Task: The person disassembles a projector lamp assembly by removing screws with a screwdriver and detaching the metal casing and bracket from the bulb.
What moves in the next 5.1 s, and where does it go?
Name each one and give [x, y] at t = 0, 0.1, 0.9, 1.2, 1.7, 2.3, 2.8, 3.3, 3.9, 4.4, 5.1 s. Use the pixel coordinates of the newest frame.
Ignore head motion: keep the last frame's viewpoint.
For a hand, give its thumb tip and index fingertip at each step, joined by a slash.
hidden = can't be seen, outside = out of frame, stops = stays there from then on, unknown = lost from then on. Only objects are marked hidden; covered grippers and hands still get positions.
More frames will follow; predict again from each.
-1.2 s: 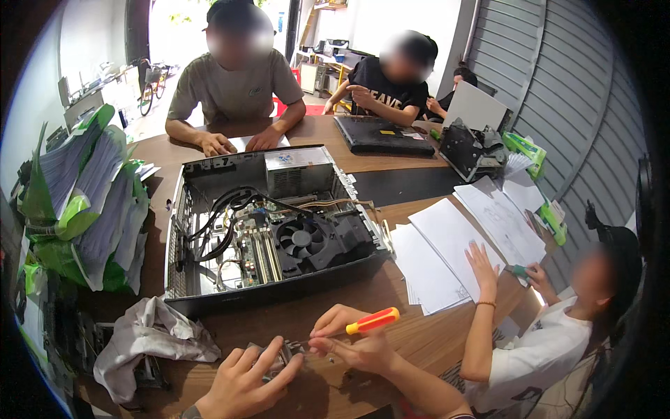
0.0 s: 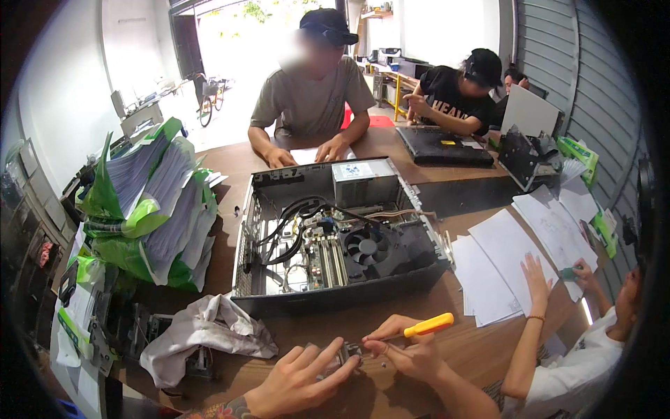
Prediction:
yellow and red screwdriver: [406, 333] [411, 330] [417, 319] [420, 321] [419, 325] [424, 337] [419, 326] [416, 344] [423, 320] [423, 328] [421, 284]
flat grey metal bracket plate: hidden hidden [325, 356] [324, 355] [322, 355] [326, 355] [325, 354] [325, 354] [325, 355] [325, 356] [312, 369]
left hand: [331, 382]/[360, 358] [335, 380]/[359, 356] [333, 376]/[366, 365] [334, 374]/[367, 366] [332, 375]/[366, 365] [334, 375]/[369, 371] [329, 377]/[353, 383] [327, 378]/[353, 384] unknown
right hand: [370, 345]/[370, 339] [372, 343]/[373, 336] [372, 340]/[387, 317] [373, 343]/[384, 328] [418, 319]/[401, 312] [417, 340]/[395, 350] [434, 325]/[406, 321] [399, 363]/[411, 339] [412, 326]/[407, 321] [404, 334]/[402, 332] [427, 271]/[416, 282]

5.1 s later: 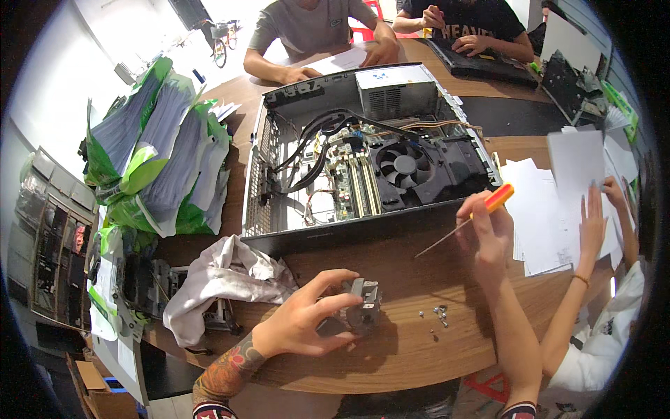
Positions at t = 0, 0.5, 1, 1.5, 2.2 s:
yellow and red screwdriver: [470, 219] [465, 235] [458, 241] [458, 241] [476, 237]
projector lamp in grey metal casing: [355, 305] [351, 300] [313, 279] [324, 268] [380, 304]
flat grey metal bracket plate: [337, 324] [339, 331] [350, 315] [350, 315] hidden
left hand: [352, 336]/[362, 296] [346, 329]/[355, 278] [320, 312]/[297, 253] [329, 303]/[307, 243] [364, 327]/[380, 294]
right hand: [478, 204]/[463, 216] [445, 235]/[448, 236] [443, 242]/[446, 241] [444, 242]/[447, 241] [460, 233]/[459, 236]

